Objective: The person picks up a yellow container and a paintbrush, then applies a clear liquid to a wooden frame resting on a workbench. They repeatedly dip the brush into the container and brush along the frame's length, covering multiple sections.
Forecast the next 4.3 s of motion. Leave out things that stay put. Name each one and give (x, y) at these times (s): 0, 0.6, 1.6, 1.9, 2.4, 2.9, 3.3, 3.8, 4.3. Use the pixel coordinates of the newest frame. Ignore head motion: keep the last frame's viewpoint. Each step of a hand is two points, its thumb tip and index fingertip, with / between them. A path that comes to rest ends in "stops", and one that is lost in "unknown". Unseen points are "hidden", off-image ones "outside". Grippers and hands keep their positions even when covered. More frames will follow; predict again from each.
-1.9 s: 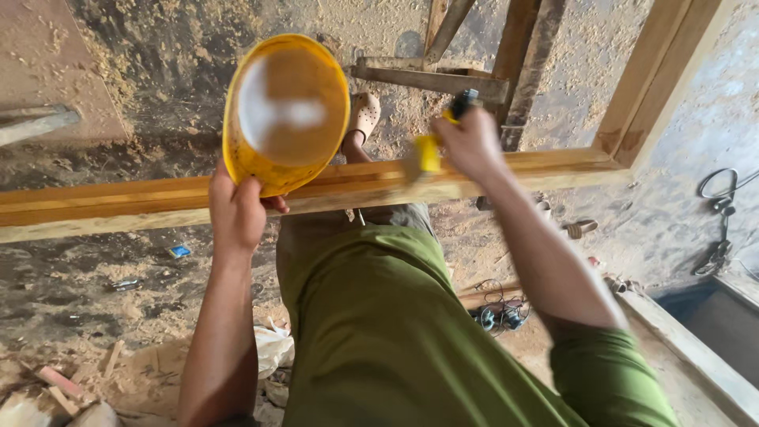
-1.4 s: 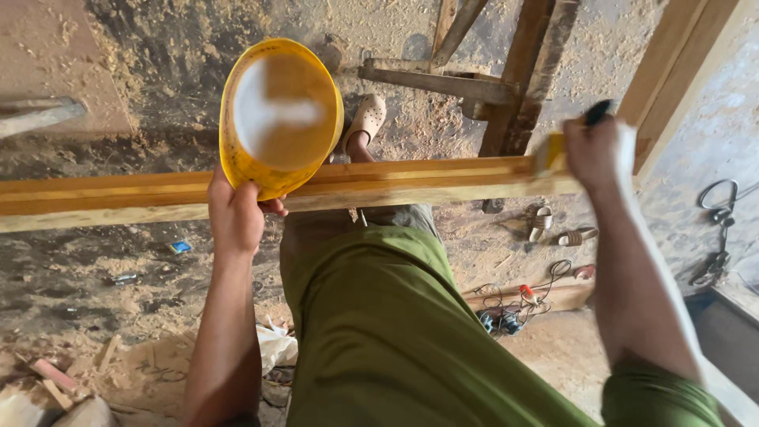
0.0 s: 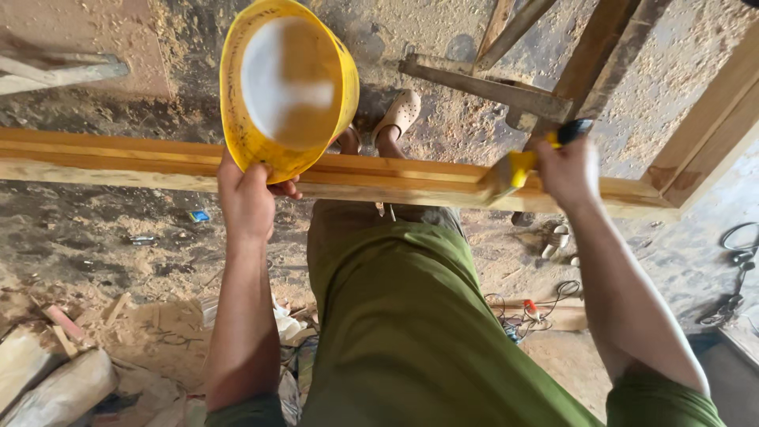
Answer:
yellow plastic container: (288, 90) (307, 89) (350, 93) (354, 96) (360, 102) (371, 104) (371, 102) (371, 111) (364, 110)
yellow and black paintbrush: (531, 160) (621, 178) (611, 147) (610, 150) (644, 175) (651, 168) (658, 169) (601, 166) (615, 149)
left hand: (262, 162)/(268, 140) (277, 154)/(284, 137) (313, 150)/(325, 138) (315, 150)/(324, 133) (323, 153)/(333, 139) (331, 154)/(343, 139) (330, 153)/(342, 139) (330, 157)/(340, 141) (322, 161)/(331, 138)
right hand: (534, 139)/(529, 145) (629, 161)/(635, 171) (597, 141)/(609, 160) (597, 143)/(611, 158) (638, 164)/(642, 177) (665, 147)/(666, 162) (663, 151)/(669, 166) (596, 148)/(601, 159) (617, 134)/(618, 146)

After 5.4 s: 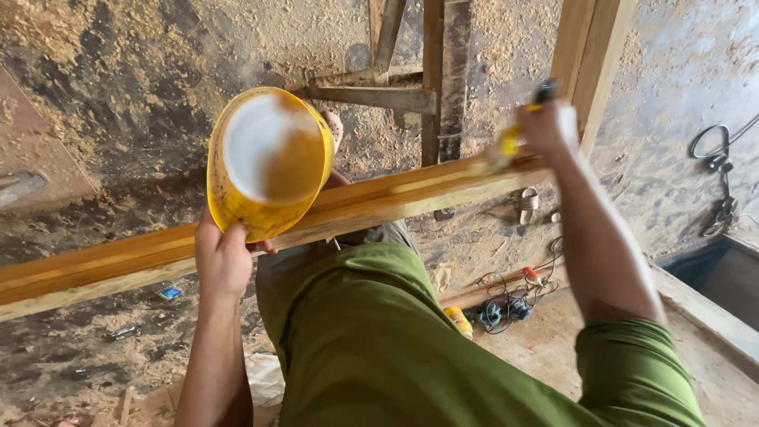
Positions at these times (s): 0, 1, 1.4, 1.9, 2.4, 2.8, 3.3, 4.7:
yellow plastic container: (269, 164) (281, 163) (288, 161) (296, 154) (421, 136) (456, 130) (462, 125) (419, 128)
yellow and black paintbrush: (519, 127) (473, 146) (564, 122) (567, 136) (511, 150) (528, 136) (534, 136) (567, 155)
left hand: (242, 220)/(247, 195) (255, 212)/(259, 187) (255, 212)/(262, 185) (261, 208)/(263, 163) (370, 178)/(353, 127) (405, 155)/(386, 111) (412, 150)/(398, 98) (372, 162)/(369, 109)
right hand: (517, 103)/(521, 110) (480, 134)/(484, 138) (562, 106)/(576, 120) (572, 126)/(576, 135) (504, 148)/(510, 140) (523, 123)/(528, 122) (533, 131)/(538, 129) (580, 147)/(580, 145)

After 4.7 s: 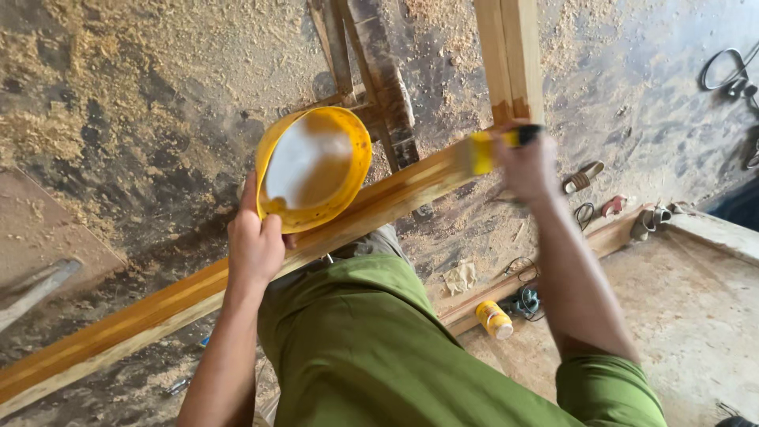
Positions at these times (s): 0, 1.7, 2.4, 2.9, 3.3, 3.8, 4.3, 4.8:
yellow plastic container: (312, 168) (265, 151) (246, 169) (210, 256) (225, 267) (167, 296) (162, 291) (167, 268)
yellow and black paintbrush: (495, 146) (489, 114) (505, 91) (423, 81) (313, 99) (468, 81) (346, 131) (385, 137)
left hand: (269, 215)/(256, 165) (229, 201)/(239, 178) (231, 232)/(242, 218) (228, 308)/(223, 289) (236, 324)/(233, 302) (177, 352)/(175, 330) (168, 343)/(165, 324) (168, 322)/(178, 308)
right hand: (504, 135)/(506, 132) (488, 126)/(485, 127) (497, 92)/(504, 90) (424, 62)/(432, 62) (314, 99)/(318, 93) (457, 61)/(459, 70) (356, 126)/(359, 122) (410, 136)/(408, 132)

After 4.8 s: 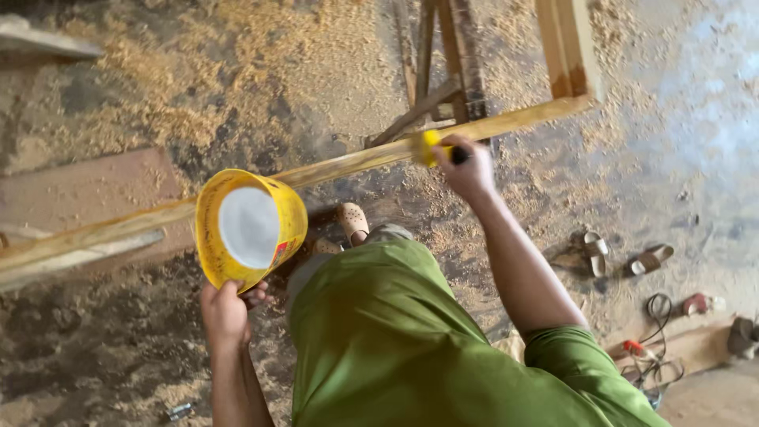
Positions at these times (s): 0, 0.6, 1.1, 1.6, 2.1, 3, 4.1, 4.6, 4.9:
yellow plastic container: (249, 230) (259, 232) (264, 222) (236, 264) (241, 256) (228, 244) (174, 273) (162, 325) (170, 363)
yellow and black paintbrush: (436, 149) (546, 108) (518, 114) (304, 152) (359, 129) (283, 178) (252, 260) (215, 284) (202, 320)
left hand: (238, 279)/(248, 269) (243, 279)/(255, 269) (256, 274)/(267, 265) (243, 315)/(246, 298) (241, 305)/(231, 282) (232, 294)/(216, 276) (216, 295)/(189, 300) (168, 371)/(180, 336) (169, 381)/(168, 337)
right hand: (457, 148)/(455, 145) (545, 114)/(545, 117) (507, 103)/(519, 111) (309, 144)/(315, 142) (365, 121)/(366, 119) (248, 189)/(264, 187) (217, 264)/(230, 265) (182, 300)/(195, 298) (170, 343)/(183, 336)

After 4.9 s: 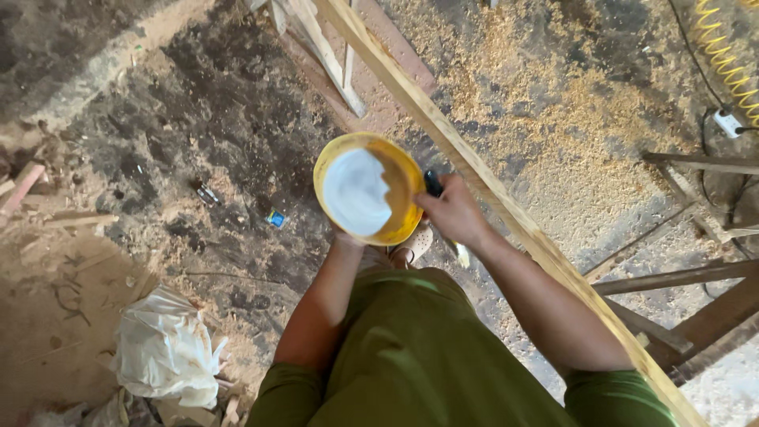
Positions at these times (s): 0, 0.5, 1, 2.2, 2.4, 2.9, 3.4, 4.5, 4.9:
yellow plastic container: (369, 190) (350, 200) (401, 211) hidden hidden hidden hidden hidden hidden
yellow and black paintbrush: (447, 219) (497, 194) (450, 233) (594, 287) (631, 337) (490, 133) (552, 207) (541, 184) (452, 30)
left hand: (336, 186)/(370, 166) (291, 189)/(329, 170) (346, 164)/(390, 166) unknown
right hand: (416, 198)/(418, 203) (507, 191)/(490, 177) (456, 240)/(464, 233) (605, 303)/(603, 302) (628, 332)/(626, 335) (502, 143)/(502, 144) (547, 204)/(538, 213) (549, 173)/(541, 179) (463, 34)/(463, 41)

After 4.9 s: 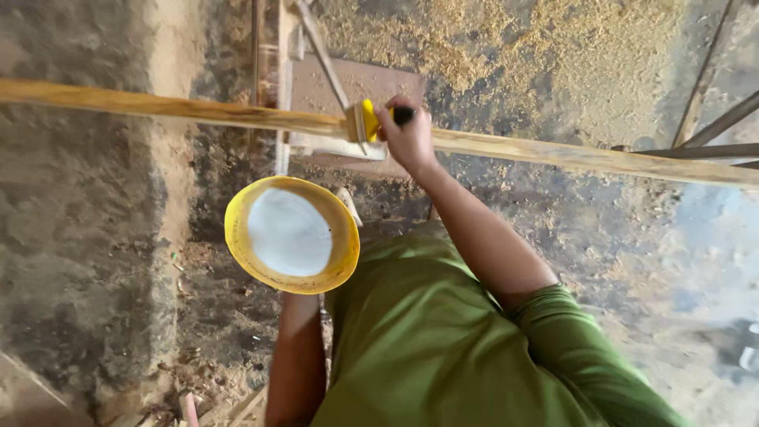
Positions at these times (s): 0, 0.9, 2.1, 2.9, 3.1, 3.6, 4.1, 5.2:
yellow plastic container: hidden hidden (285, 215) (251, 239) (244, 234) (221, 220) (229, 209) (255, 192)
yellow and black paintbrush: (377, 120) (513, 162) (430, 162) (311, 152) (288, 145) (462, 178) (496, 192) (407, 147)
right hand: (388, 116)/(391, 118) (532, 157)/(524, 159) (436, 152)/(440, 161) (314, 146)/(316, 149) (294, 138)/(298, 144) (465, 173)/(465, 168) (499, 189)/(500, 182) (429, 165)/(425, 160)

